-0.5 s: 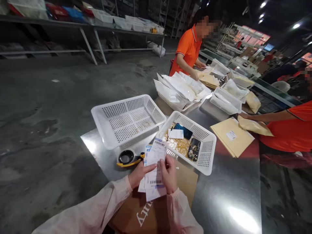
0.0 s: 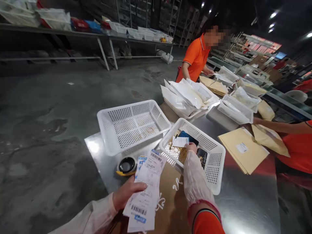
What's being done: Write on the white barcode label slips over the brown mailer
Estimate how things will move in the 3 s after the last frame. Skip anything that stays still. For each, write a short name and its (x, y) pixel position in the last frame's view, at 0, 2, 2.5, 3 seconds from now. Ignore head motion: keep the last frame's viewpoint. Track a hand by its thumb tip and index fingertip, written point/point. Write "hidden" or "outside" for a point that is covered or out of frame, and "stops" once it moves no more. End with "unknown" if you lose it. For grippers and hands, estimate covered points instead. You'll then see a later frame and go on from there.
stack of white barcode label slips: (145, 191) (165, 227) (161, 223) outside
left hand: (148, 188)/(151, 179) outside (145, 201)/(151, 189) unknown

